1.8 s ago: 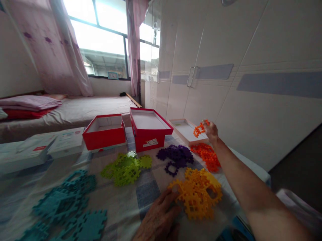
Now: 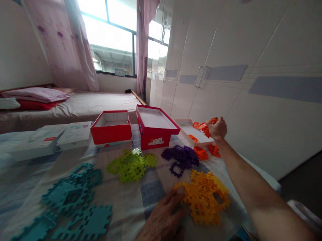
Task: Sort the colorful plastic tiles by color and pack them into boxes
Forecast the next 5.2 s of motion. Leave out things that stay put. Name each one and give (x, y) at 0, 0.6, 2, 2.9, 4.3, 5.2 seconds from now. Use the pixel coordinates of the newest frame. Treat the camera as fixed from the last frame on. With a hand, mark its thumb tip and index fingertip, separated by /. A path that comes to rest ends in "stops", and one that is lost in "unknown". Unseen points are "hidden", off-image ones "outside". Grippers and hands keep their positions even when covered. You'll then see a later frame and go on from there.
bunch of orange tiles: (205, 127) (198, 136) stops
few orange tiles: (201, 153) (202, 150) (211, 147) hidden hidden hidden
left hand: (179, 230)/(187, 213) (177, 231)/(188, 213) (173, 230)/(189, 212) (180, 231)/(188, 212) (182, 230)/(191, 211) (185, 230)/(189, 212)
right hand: (208, 121)/(215, 119) (198, 151)/(205, 152) (208, 148)/(212, 147) (203, 134)/(207, 133) (201, 144)/(202, 146) (176, 136)/(174, 125)

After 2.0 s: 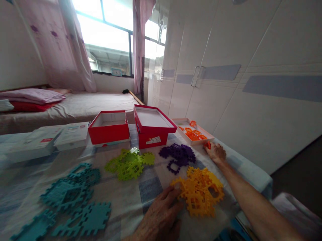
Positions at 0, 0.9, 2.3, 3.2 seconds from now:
left hand: (170, 224)/(186, 207) (177, 225)/(184, 206) (179, 224)/(187, 205) (182, 224)/(186, 207)
right hand: (205, 146)/(208, 145) (199, 132)/(204, 131) (197, 142)/(199, 144) (173, 134)/(171, 124)

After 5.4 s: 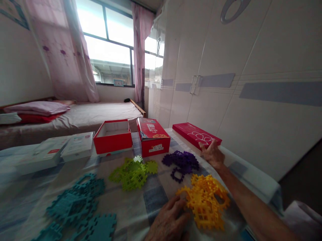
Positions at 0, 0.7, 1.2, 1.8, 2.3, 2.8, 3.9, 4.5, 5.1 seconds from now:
red lid with flower outline: (196, 135) (196, 135) (205, 139) stops
red shoebox with hinged lid: (153, 137) (153, 137) (150, 137) (150, 136) (150, 134) (152, 135) (175, 135) stops
left hand: (187, 237)/(191, 217) (188, 238)/(193, 219) (188, 237)/(192, 217) (188, 234)/(191, 216) (186, 221)/(190, 213) unknown
right hand: (200, 143)/(210, 142) (195, 145)/(196, 139) (161, 144)/(159, 136) (156, 143)/(154, 134) (150, 138)/(153, 135) (173, 121)/(172, 122) (223, 148)/(217, 148) (213, 153)/(210, 154) (212, 154)/(209, 154)

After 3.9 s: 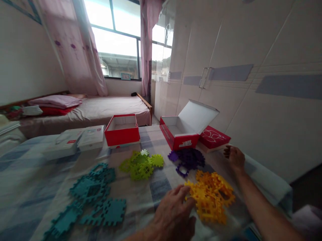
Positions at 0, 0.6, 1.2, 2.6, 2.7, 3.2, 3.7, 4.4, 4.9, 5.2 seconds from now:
purple tile: hidden (182, 158) (184, 154) (178, 129) (178, 129) (178, 129) (178, 129) hidden hidden hidden
small bunch of purple tiles: (190, 158) (190, 158) (190, 158) (198, 154) (198, 154) (199, 128) (175, 130) stops
bunch of purple tiles: (187, 161) (187, 161) (187, 161) (187, 161) (187, 161) (187, 161) (187, 161) (187, 161) (194, 163) (192, 162)
left hand: (191, 221)/(196, 203) (189, 166)/(184, 152) (182, 152)/(184, 152) (195, 155)/(197, 151) (194, 153)/(196, 152) (193, 131)/(198, 124) (189, 162)/(187, 151) (182, 165)/(183, 152) (183, 170)/(184, 159) (186, 177)/(185, 157)
right hand: (232, 147)/(225, 146) (221, 151)/(217, 152) (220, 152)/(216, 152) stops

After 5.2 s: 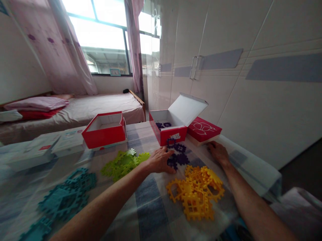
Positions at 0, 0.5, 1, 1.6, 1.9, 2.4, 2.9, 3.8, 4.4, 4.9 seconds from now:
bunch of purple tiles: (176, 160) (174, 158) (171, 138) (163, 124) stops
left hand: (175, 174)/(175, 153) (172, 167)/(172, 157) (172, 142)/(170, 134) (175, 148)/(179, 149) (174, 148)/(178, 149) (183, 162)/(188, 146) (183, 163)/(187, 148) (182, 154)/(184, 152) (178, 147)/(180, 147) (179, 156)/(176, 153)

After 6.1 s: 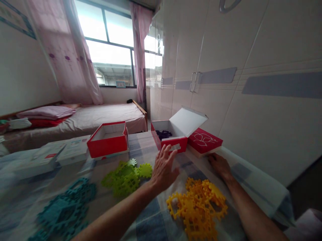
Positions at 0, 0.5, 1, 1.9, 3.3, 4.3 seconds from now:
left hand: (176, 166)/(176, 150) (169, 182)/(171, 172) (173, 184)/(172, 176) (173, 187)/(172, 182) (172, 191)/(172, 189) (109, 145)/(110, 139)

